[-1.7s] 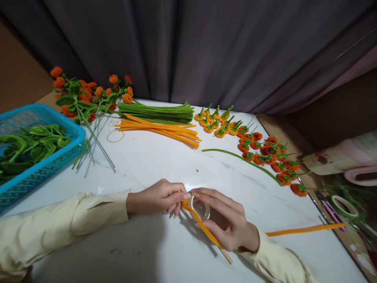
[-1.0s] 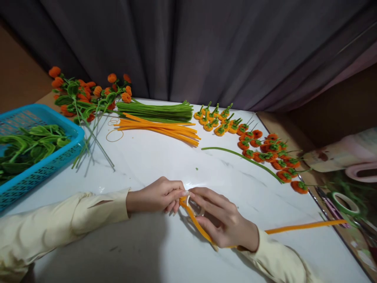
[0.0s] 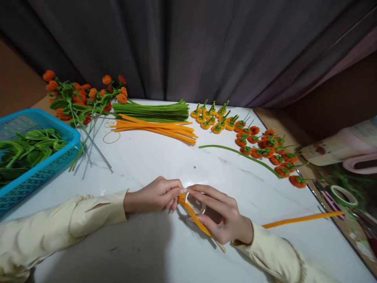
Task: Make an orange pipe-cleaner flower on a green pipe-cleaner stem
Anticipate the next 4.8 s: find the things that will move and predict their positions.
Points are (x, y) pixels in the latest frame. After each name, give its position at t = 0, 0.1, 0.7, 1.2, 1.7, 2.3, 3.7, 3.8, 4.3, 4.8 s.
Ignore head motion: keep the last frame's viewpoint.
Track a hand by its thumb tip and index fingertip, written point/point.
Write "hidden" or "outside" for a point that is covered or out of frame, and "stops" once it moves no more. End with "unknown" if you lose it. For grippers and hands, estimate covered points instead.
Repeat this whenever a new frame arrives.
white tape roll: (196, 204) (195, 204) (195, 203) (195, 204) (195, 205) (194, 204) (212, 168) stops
wooden stick: (202, 224) (201, 223) (200, 225) (201, 225) (200, 228) (200, 226) (205, 222) (207, 224) (212, 213) (207, 199)
long orange pipe cleaner: (205, 230) (204, 230) (205, 230) (204, 230) (204, 232) (204, 232) (185, 192) (184, 192) (183, 193) (217, 233)
left hand: (185, 191)/(180, 201) (185, 191)/(180, 201) (185, 190)/(179, 200) (185, 191)/(179, 201) (184, 191)/(178, 201) (184, 191)/(178, 200) (186, 184)/(175, 198) (186, 185)/(175, 198) (177, 187)/(177, 195) (178, 205)/(171, 209)
right hand: (199, 215)/(191, 193) (198, 216)/(191, 193) (199, 214)/(192, 192) (199, 216)/(192, 194) (199, 216)/(191, 193) (198, 216)/(190, 193) (193, 197)/(190, 202) (192, 199)/(190, 206) (186, 200)/(187, 212) (185, 206)/(183, 219)

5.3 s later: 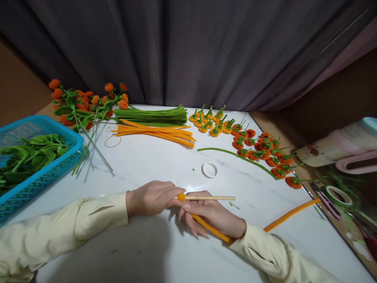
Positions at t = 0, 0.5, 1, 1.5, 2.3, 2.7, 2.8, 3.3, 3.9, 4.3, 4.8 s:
wooden stick: (205, 198) (197, 189) (197, 191) (200, 225) (213, 216) (208, 212) (208, 210) (208, 201) (204, 199) (199, 191) (190, 193)
long orange pipe cleaner: (215, 231) (215, 231) (216, 228) (218, 220) (217, 225) (214, 230) (214, 232) (213, 236) (214, 236) (199, 212) (185, 192)
left hand: (177, 203)/(187, 197) (177, 199)/(181, 200) (176, 186)/(179, 189) (181, 192)/(173, 200) (183, 188)/(189, 187) (179, 188)/(188, 195) (178, 186)/(185, 193) (181, 186)/(188, 189) (181, 189)/(187, 191) (179, 189)/(186, 189) (180, 195)/(182, 190)
right hand: (184, 204)/(180, 217) (182, 200)/(180, 217) (185, 196)/(173, 209) (190, 200)/(186, 212) (187, 195)/(185, 209) (185, 195)/(180, 219) (184, 194)/(176, 220) (183, 197)/(173, 225) (183, 200)/(174, 228) (195, 202)/(199, 210) (191, 196)/(185, 199)

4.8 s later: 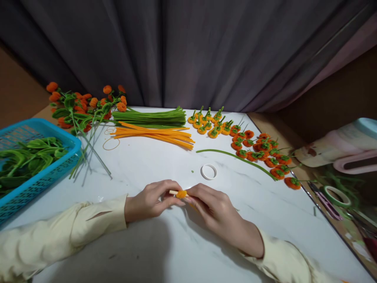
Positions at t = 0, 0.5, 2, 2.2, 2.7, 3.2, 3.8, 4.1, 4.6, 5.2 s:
wooden stick: (188, 196) (179, 189) (182, 200) (189, 201) (207, 202) (225, 204) (202, 181) (200, 187) (198, 216) (207, 207)
long orange pipe cleaner: (184, 195) (192, 206) (220, 246) (220, 248) (221, 251) (222, 251) (185, 186) (185, 198) (183, 195) (217, 218)
left hand: (179, 197)/(181, 192) (176, 191)/(181, 186) (178, 194)/(188, 186) (178, 195)/(189, 187) (180, 197)/(190, 187) (185, 194)/(192, 188) (178, 176)/(181, 182) (178, 181)/(184, 183) (178, 188)/(177, 199) (180, 183)/(186, 184)
right hand: (190, 199)/(184, 201) (188, 197)/(182, 201) (182, 203)/(186, 208) (183, 204)/(187, 210) (184, 205)/(185, 212) (189, 202)/(186, 204) (186, 197)/(191, 200) (184, 200)/(185, 206) (190, 196)/(184, 200) (185, 197)/(187, 199)

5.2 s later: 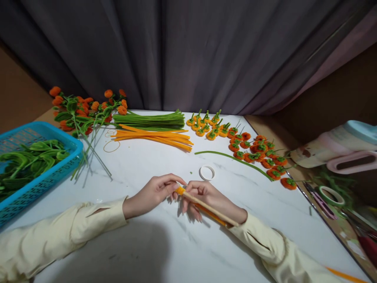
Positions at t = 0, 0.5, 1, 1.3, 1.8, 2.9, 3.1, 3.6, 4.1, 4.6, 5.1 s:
wooden stick: (206, 207) (205, 205) (197, 190) (198, 195) (206, 218) (198, 193) (202, 199) (203, 227) (204, 212) (203, 178) (202, 181)
long orange pipe cleaner: (215, 218) (213, 223) (214, 228) (218, 232) (227, 222) (222, 231) (224, 235) (230, 226) (210, 209) (214, 217) (213, 217)
left hand: (179, 184)/(185, 185) (175, 193)/(187, 191) (176, 193)/(187, 188) (179, 197)/(187, 195) (183, 190)/(178, 196) (176, 191)/(184, 190) (175, 195)/(188, 195) (182, 194)/(179, 204) (181, 186)/(182, 189) (181, 184)/(188, 178) (179, 175)/(184, 173)
right hand: (184, 197)/(186, 199) (181, 196)/(176, 210) (178, 203)/(172, 221) (178, 214)/(176, 232) (188, 193)/(195, 205) (174, 208)/(178, 224) (173, 211)/(182, 235) (185, 196)/(198, 214) (186, 189)/(194, 206) (185, 182)/(183, 205) (184, 179)/(179, 200)

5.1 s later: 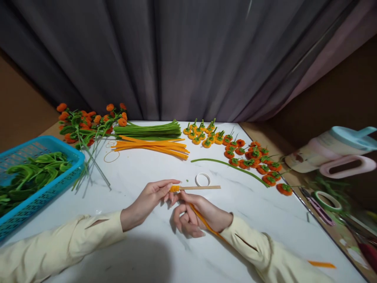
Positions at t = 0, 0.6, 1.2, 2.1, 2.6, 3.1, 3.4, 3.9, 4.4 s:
wooden stick: (196, 188) (194, 179) (180, 216) (199, 174) (191, 174) (186, 198) (192, 179) (198, 204) (198, 170)
long orange pipe cleaner: (206, 224) (182, 183) (218, 211) (208, 207) (207, 216) (181, 200) (215, 218) (223, 203) (213, 204)
left hand: (174, 182)/(179, 181) (173, 173)/(186, 174) (173, 186)/(174, 195) (178, 163)/(179, 169) (171, 166)/(182, 168) (179, 185)/(182, 195) (176, 175)/(182, 180) (180, 180)/(174, 190) (178, 162)/(178, 170)
right hand: (179, 187)/(173, 207) (173, 186)/(173, 210) (182, 191)/(194, 215) (184, 171)/(190, 186) (176, 180)/(176, 194) (167, 210)/(187, 234) (174, 182)/(182, 201) (186, 178)/(199, 191) (178, 184)/(184, 194)

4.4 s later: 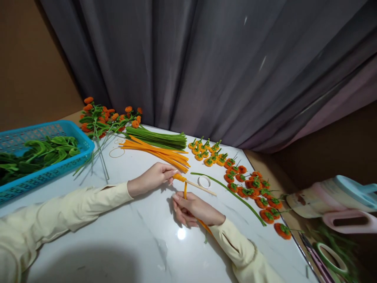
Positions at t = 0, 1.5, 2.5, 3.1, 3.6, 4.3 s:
wooden stick: (196, 186) (182, 200) (182, 219) (193, 208) (197, 198) (190, 186)
long orange pipe cleaner: (203, 225) (180, 204) (201, 216) (204, 223) (202, 217) (200, 221)
left hand: (178, 172)/(176, 181) (182, 195)/(180, 198) (175, 196)/(168, 205) (184, 185)/(174, 197) (185, 190)/(186, 185) (180, 181)/(183, 183)
right hand: (173, 194)/(177, 207) (167, 207)/(177, 228) (183, 193)/(182, 211) (181, 192)/(185, 209) (181, 190)/(181, 206) (176, 192)/(173, 208)

